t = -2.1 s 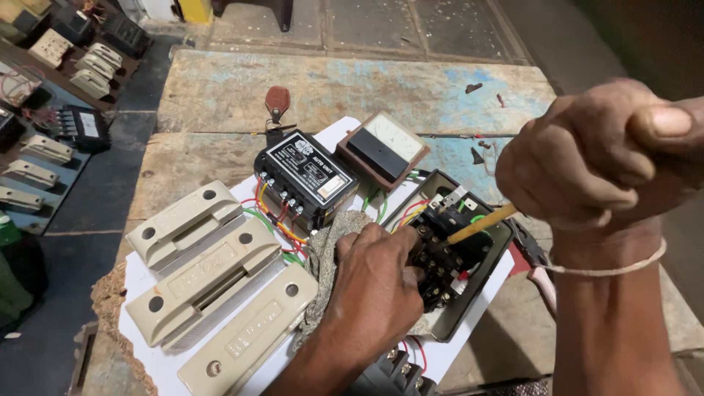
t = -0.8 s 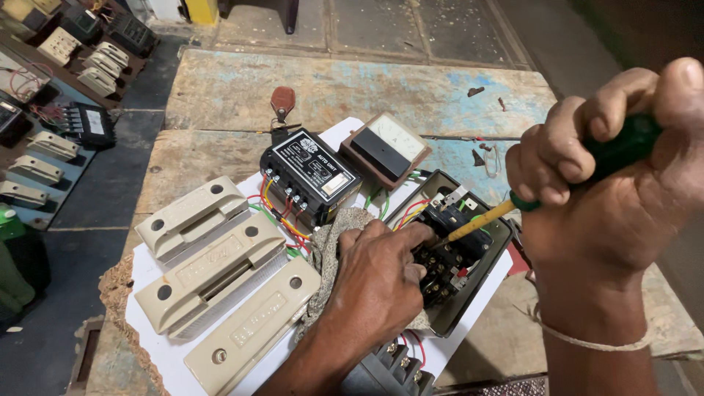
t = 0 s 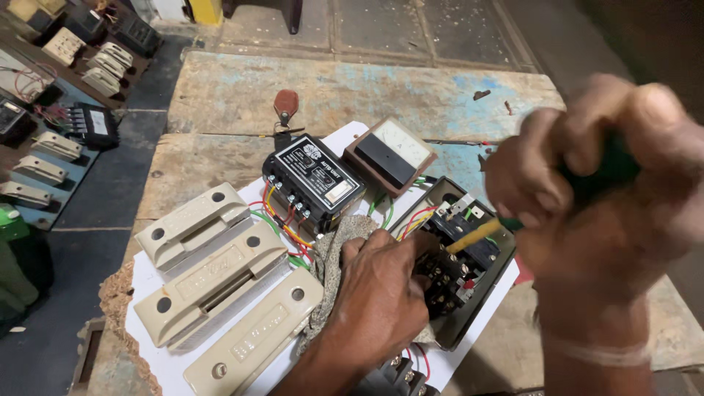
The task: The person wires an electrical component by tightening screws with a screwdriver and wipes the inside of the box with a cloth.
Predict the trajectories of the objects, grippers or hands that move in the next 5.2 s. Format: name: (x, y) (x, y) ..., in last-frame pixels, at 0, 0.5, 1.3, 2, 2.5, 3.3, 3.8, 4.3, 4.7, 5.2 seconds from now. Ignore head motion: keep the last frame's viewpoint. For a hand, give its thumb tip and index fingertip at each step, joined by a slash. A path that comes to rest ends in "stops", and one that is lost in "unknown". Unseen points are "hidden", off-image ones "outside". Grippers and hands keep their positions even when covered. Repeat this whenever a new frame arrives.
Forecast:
screwdriver with green handle and yellow shaft: (504, 221) (516, 220) (510, 230) (559, 292) (548, 267) (537, 254) (537, 250) (533, 246) (533, 241) (535, 231)
grey cloth rag: (330, 255) (330, 255) (330, 255) (333, 248) (333, 251) (331, 250) (335, 250) (331, 251) (338, 248) (340, 245)
left hand: (409, 287)/(429, 252) (416, 284)/(432, 247) (404, 283)/(421, 241) (383, 326)/(392, 295) (383, 345)/(395, 291) (388, 348)/(395, 285) (388, 330)/(393, 286) (387, 332)/(393, 290) (406, 344)/(401, 289) (406, 329)/(406, 264)
right hand: (674, 103)/(592, 180) (663, 91)/(599, 169) (650, 87)/(597, 167) (425, 305)/(421, 277) (433, 291)/(425, 274) (428, 293)/(424, 282) (433, 289)/(427, 277) (433, 293)/(428, 281) (446, 300)/(432, 289) (448, 315)/(440, 296)

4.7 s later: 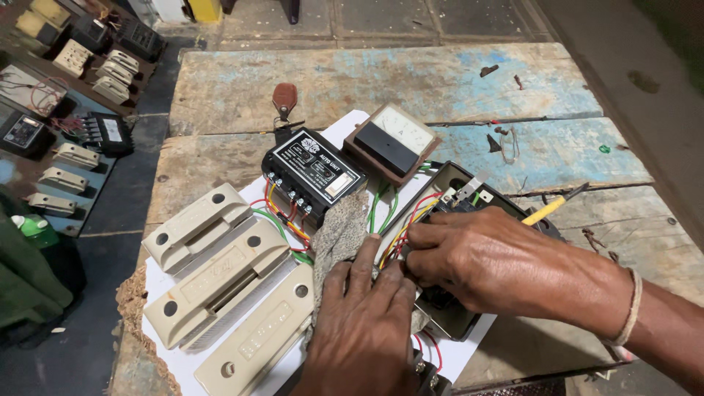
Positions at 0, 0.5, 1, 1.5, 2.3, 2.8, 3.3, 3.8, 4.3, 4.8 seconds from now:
screwdriver with green handle and yellow shaft: (529, 221) (531, 211) (531, 220) (521, 223) (576, 253) (566, 280) (569, 294) (569, 291) (573, 293) (574, 281)
left hand: (408, 332)/(400, 279) (407, 318)/(403, 254) (396, 297)/(396, 245) (407, 307)/(395, 244) (397, 313)/(393, 238) (412, 327)/(413, 273) (419, 298)/(416, 271) (426, 298)/(413, 282) (393, 301)/(405, 282) (397, 301)/(405, 284)
right hand: (444, 287)/(429, 276) (446, 301)/(438, 283) (457, 302)/(457, 287) (454, 309)/(450, 292) (464, 307)/(461, 272) (453, 348)/(449, 289) (459, 344)/(449, 297) (462, 346)/(448, 287) (456, 355)/(439, 295) (445, 306)/(438, 265)

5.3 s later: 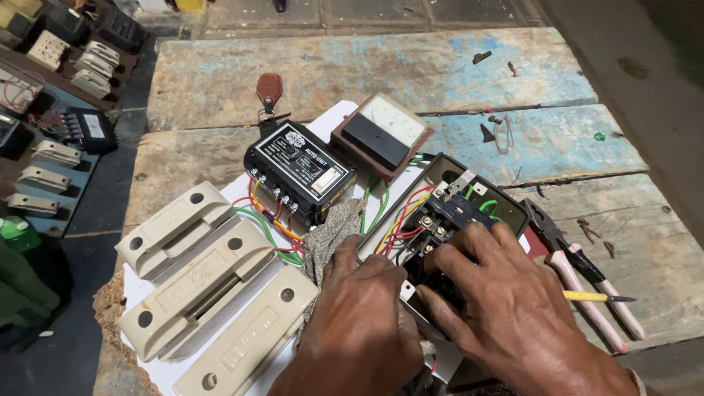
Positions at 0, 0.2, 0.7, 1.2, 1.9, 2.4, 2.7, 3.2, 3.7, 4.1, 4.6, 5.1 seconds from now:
screwdriver with green handle and yellow shaft: (570, 295) (582, 304) (586, 320) (577, 322) (576, 327) (586, 321) (587, 314) (580, 317) (587, 319) (585, 326) (682, 239) (599, 243)
left hand: (392, 311)/(398, 292) (393, 310)/(393, 294) (407, 296)/(410, 283) (411, 285)/(408, 277) (393, 280)/(404, 276) (387, 292)/(396, 281) (393, 298)/(401, 270) (399, 303)/(396, 290) (399, 302)/(395, 286) (400, 301)/(397, 279) (419, 289)/(405, 274) (430, 297)/(407, 274)
right hand: (430, 297)/(440, 263) (434, 300)/(448, 247) (435, 302)/(462, 240) (436, 305)/(457, 241) (430, 306)/(456, 245) (429, 288)/(462, 247) (426, 285)/(461, 238) (422, 284)/(456, 239) (428, 286)/(461, 243) (424, 289)/(459, 241) outside outside

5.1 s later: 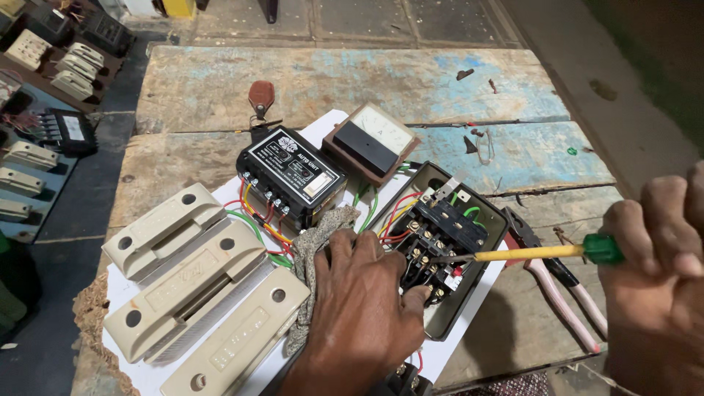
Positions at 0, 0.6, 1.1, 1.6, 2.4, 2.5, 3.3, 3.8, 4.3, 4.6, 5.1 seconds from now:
screwdriver with green handle and yellow shaft: (581, 250) (575, 249) (545, 227) (517, 229) (569, 243) (568, 245) (524, 226) (506, 220) (551, 214) (559, 223) (522, 222)
left hand: (420, 299)/(397, 277) (420, 300)/(399, 277) (420, 299)/(401, 274) (415, 299)/(398, 278) (417, 299)/(397, 278) (416, 299)/(397, 278) (409, 294)/(396, 284) (404, 289)/(396, 284) (407, 289)/(395, 274) (409, 288)/(397, 279) (404, 292)/(394, 278)
right hand: (698, 192)/outside outside outside/(680, 195) (695, 101)/(635, 194) (669, 186)/(686, 256) (685, 181)/(687, 258) (683, 134)/(628, 220) (683, 62)/(626, 184) (690, 125)/(671, 185) outside/(682, 191) (688, 138)/(621, 203)

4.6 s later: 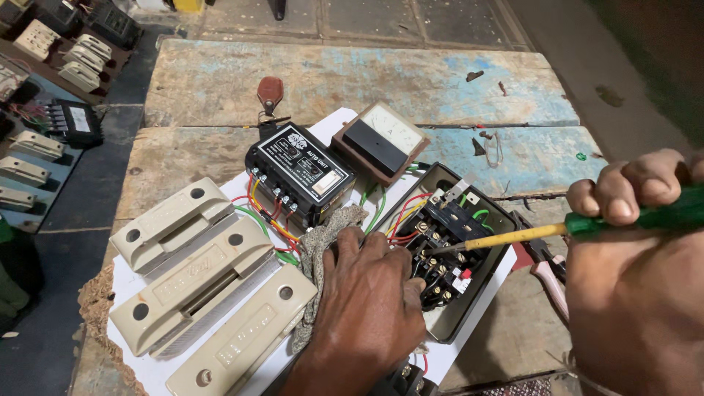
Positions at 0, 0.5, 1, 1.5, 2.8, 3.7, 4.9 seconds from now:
screwdriver with green handle and yellow shaft: (565, 228) (534, 227) (490, 226) (566, 201) (552, 205) (511, 200) (575, 225)
left hand: (415, 290)/(402, 280) (409, 294)/(399, 280) (400, 299)/(393, 272) (413, 290)/(398, 242) stops
right hand: outside/(690, 198) (703, 147)/(633, 210) (665, 103)/(613, 191) outside/(685, 203) outside/(681, 188) (682, 58)/(623, 159) outside

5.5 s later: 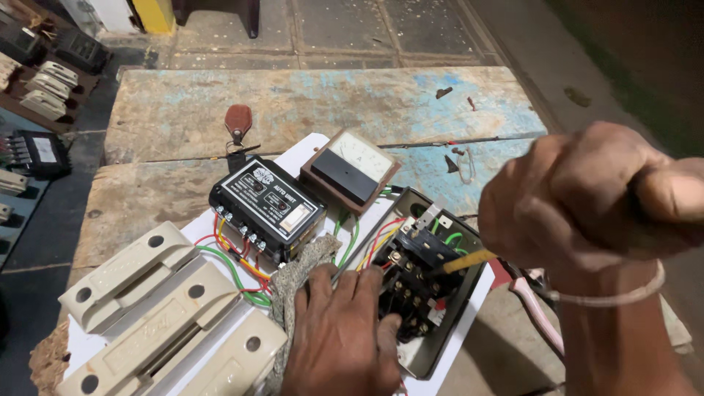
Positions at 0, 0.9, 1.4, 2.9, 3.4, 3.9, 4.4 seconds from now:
screwdriver with green handle and yellow shaft: (488, 254) (591, 263) (564, 264) (484, 252) (542, 315) (477, 313) (478, 302)
right hand: (661, 157)/(654, 225) outside outside/(702, 254) (608, 142)/(591, 229) (501, 307)/(502, 298) (435, 308)/(447, 305) (431, 302)/(449, 314)

